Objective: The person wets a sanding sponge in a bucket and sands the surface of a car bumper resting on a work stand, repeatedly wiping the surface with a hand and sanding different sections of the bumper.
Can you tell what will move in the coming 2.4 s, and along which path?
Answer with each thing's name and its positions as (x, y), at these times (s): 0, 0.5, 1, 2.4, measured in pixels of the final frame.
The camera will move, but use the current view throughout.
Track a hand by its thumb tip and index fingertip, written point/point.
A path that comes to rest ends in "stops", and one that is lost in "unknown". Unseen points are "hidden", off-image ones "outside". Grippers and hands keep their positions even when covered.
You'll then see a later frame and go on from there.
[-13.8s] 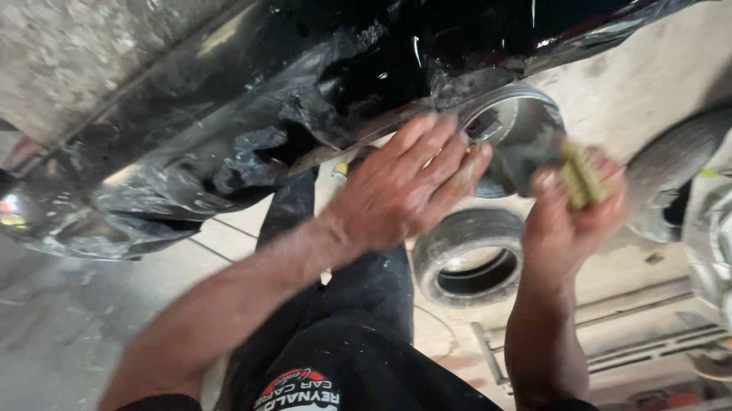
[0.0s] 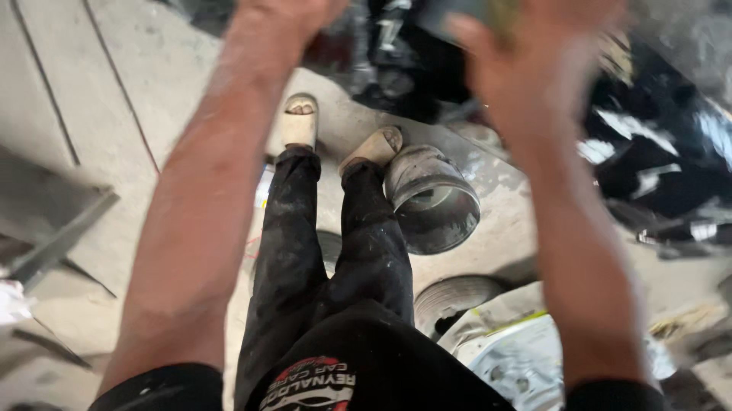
yellow sanding sponge with gray sandpaper: (494, 18) (608, 104) (669, 173) (482, 265)
right hand: (459, 33)/(495, 12) (558, 112)/(609, 98) (625, 181)/(681, 169) (475, 258)/(476, 251)

